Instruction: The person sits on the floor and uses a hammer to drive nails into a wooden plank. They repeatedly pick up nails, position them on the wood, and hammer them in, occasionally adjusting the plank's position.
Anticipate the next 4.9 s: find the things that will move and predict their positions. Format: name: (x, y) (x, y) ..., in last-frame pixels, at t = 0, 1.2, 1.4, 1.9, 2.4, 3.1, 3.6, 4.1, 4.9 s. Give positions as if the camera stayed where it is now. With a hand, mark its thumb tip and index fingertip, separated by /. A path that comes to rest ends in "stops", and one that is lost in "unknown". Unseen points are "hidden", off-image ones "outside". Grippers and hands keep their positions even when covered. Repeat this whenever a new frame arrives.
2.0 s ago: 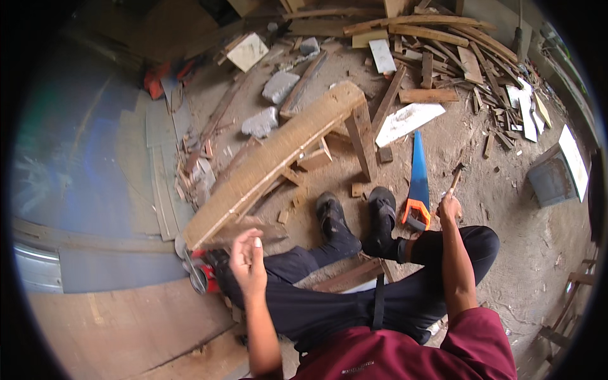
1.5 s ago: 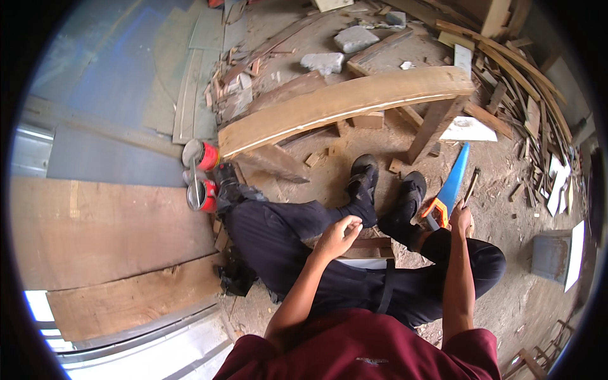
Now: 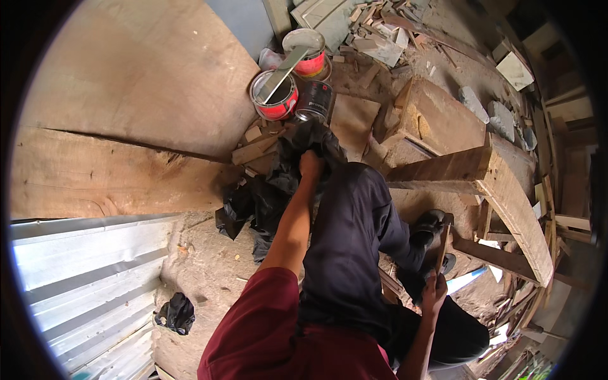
claw hammer with wooden handle: (443, 247) (443, 250) (433, 253) (398, 241) (397, 240) (389, 232) (393, 240) (397, 243) (401, 242)
small metal nail: hidden hidden hidden hidden hidden (315, 153) (433, 169) (489, 146) (487, 144)
left hand: (322, 159)/(315, 158) (322, 160)/(318, 155) (323, 157)/(319, 154) (316, 157)/(315, 155) (313, 156)/(313, 158) (303, 174)/(309, 161) (415, 185)/(426, 156) (488, 150)/(484, 138) (487, 150)/(484, 137)
right hand: (434, 272)/(431, 281) (433, 276)/(429, 285) (419, 278)/(416, 287) (387, 275)/(388, 282) (386, 275)/(386, 280) (375, 271)/(377, 276) (380, 273)/(379, 279) (383, 275)/(379, 279) (386, 278)/(384, 281)

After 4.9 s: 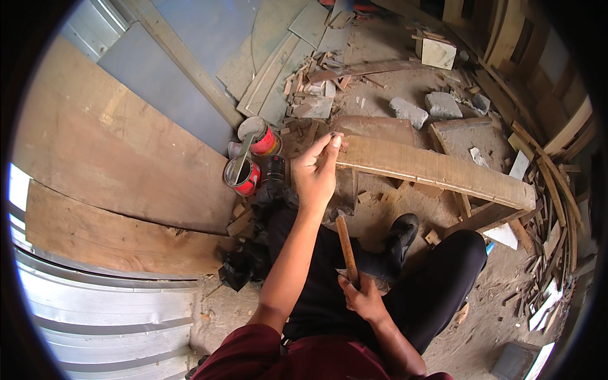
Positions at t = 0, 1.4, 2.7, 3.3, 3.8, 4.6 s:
claw hammer with wooden handle: (346, 245) (401, 129) (406, 127) (403, 104) (400, 106) (396, 102)
wooden plank frame with two legs: (439, 171) (439, 171) (439, 171) (426, 155) stops
small metal nail: (339, 136) (351, 134) (355, 138) (356, 131) stops
left hand: (337, 140)/(338, 133) (351, 140)/(353, 136) (355, 148)/(355, 141) (365, 151)/(355, 133) stops
right hand: (342, 278)/(346, 283) (433, 203)/(445, 210) (437, 194)/(448, 204) (436, 175)/(450, 191) (436, 172)/(446, 185) (431, 168)/(446, 182)

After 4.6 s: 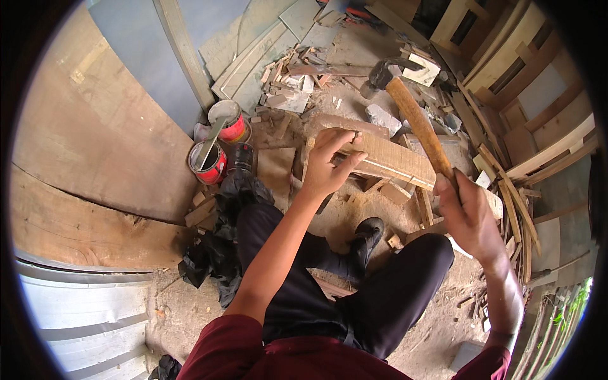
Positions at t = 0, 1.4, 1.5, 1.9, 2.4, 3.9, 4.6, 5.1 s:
claw hammer with wooden handle: (416, 120) (415, 132) (411, 134) (401, 147) (414, 120) (412, 121) (436, 109) (392, 161)
wooden plank frame with two legs: (410, 164) (420, 170) (415, 169) (427, 173) (418, 170) (422, 168) (426, 171) (429, 176)
left hand: (361, 155)/(355, 137) (362, 154)/(351, 133) (367, 163)/(350, 124) (368, 161)/(350, 128) (367, 161)/(350, 127) (366, 159)/(350, 128) (375, 164)/(359, 130) (369, 168)/(354, 133)
right hand: (439, 186)/(446, 199) (439, 191)/(440, 188) (441, 192)/(440, 183) (440, 198)/(440, 190) (441, 182)/(439, 180) (433, 191)/(442, 180) (454, 174)/(453, 176) (427, 212)/(428, 205)

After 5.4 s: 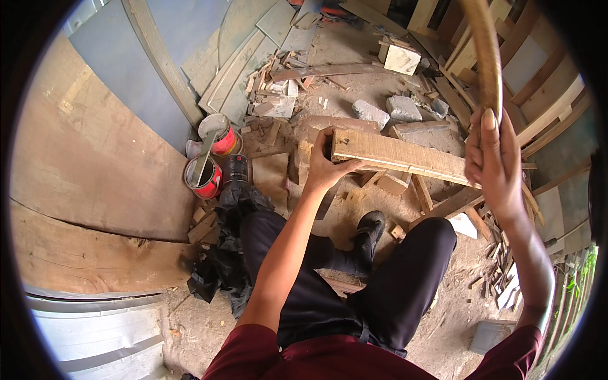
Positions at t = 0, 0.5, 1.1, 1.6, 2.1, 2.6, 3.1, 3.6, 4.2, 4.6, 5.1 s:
claw hammer with wooden handle: (485, 47) (466, 88) (393, 137) (392, 158) (398, 150) (376, 207) (362, 230) (396, 234) (388, 247) (388, 244) (376, 239)
wooden plank frame with two legs: (416, 160) (420, 161) (421, 164) (421, 164) (423, 162) (385, 104) stops
left hand: (363, 163)/(342, 129) (369, 168)/(348, 134) (363, 168)/(342, 137) (363, 167)/(343, 138) (363, 171)/(342, 140) (256, 194)/(258, 196) (245, 208)/(245, 206) (258, 218)/(255, 214) (255, 211)/(251, 212) (253, 213)/(248, 214) (256, 221)/(253, 220)
right hand: (478, 124)/(464, 122) (446, 170)/(445, 167) (425, 189)/(430, 186) (416, 197)/(425, 187) (421, 199)/(428, 200) (365, 246)/(367, 245) (368, 261)/(373, 259) (387, 263)/(385, 271) (380, 274)/(378, 283) (381, 273)/(378, 282) (371, 266)/(368, 277)

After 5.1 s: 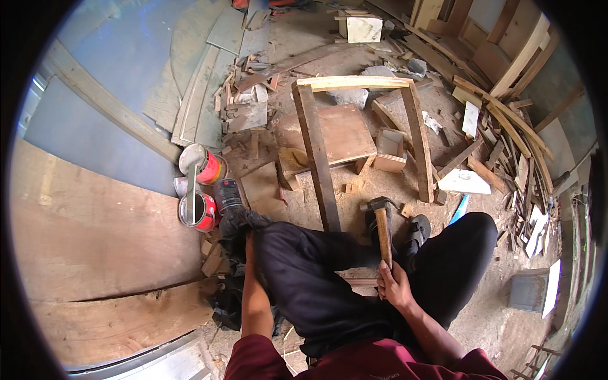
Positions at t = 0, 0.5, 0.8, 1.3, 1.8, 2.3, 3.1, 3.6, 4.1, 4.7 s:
claw hammer with wooden handle: (383, 233) (396, 226) (367, 236) (356, 238) (357, 236) (397, 184) (453, 209) (451, 210) (451, 206) (531, 115)
wooden plank frame with two legs: (355, 84) (355, 84) (355, 84) (355, 84) (355, 84) (355, 84) (366, 82) (351, 96) (398, 123) (416, 136)
small metal nail: hidden hidden hidden hidden (227, 217) (355, 235) hidden hidden hidden hidden
left hand: (263, 236)/(261, 236) (265, 231)/(263, 231) (257, 235)/(256, 234) (243, 225)/(242, 224) (223, 220)/(223, 218) (347, 241)/(345, 236) (351, 99)/(340, 63) (317, 116)/(313, 105) (349, 140)/(351, 115) (407, 154)/(401, 115)
right hand: (384, 262)/(384, 273) (393, 254)/(390, 266) (371, 264)/(372, 275) (362, 266)/(364, 278) (356, 270)/(362, 277) (375, 226)/(377, 234) (432, 232)/(426, 244) (427, 238)/(423, 249) (423, 242)/(420, 252) (515, 147)/(514, 156)

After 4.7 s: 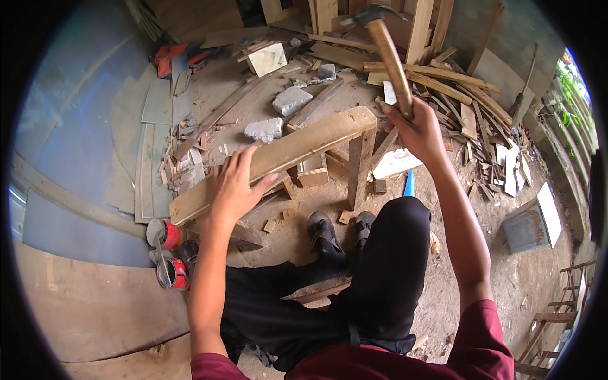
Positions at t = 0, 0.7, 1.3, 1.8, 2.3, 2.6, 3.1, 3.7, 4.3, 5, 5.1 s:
claw hammer with wooden handle: (390, 63) (351, 66) (340, 74) (342, 71) (345, 74) (386, 69) (414, 86) (413, 87) (409, 106) (410, 108) (416, 90)
wooden plank frame with two legs: (283, 154) (279, 171) stops
left hand: (272, 176)/(253, 146) (356, 143)/(347, 120) (353, 144)/(347, 119) (358, 130)/(348, 112) (366, 114)/(361, 107) (370, 113)/(366, 109) stops
right hand: (386, 108)/(394, 117) (367, 104)/(382, 109) (365, 107)/(380, 106) (363, 106)/(377, 105) (363, 102)/(377, 100) (400, 93)/(407, 114) (442, 125)/(452, 137) (446, 126)/(453, 135) (444, 133)/(454, 138) (438, 142)/(448, 150) (443, 134)/(452, 144)

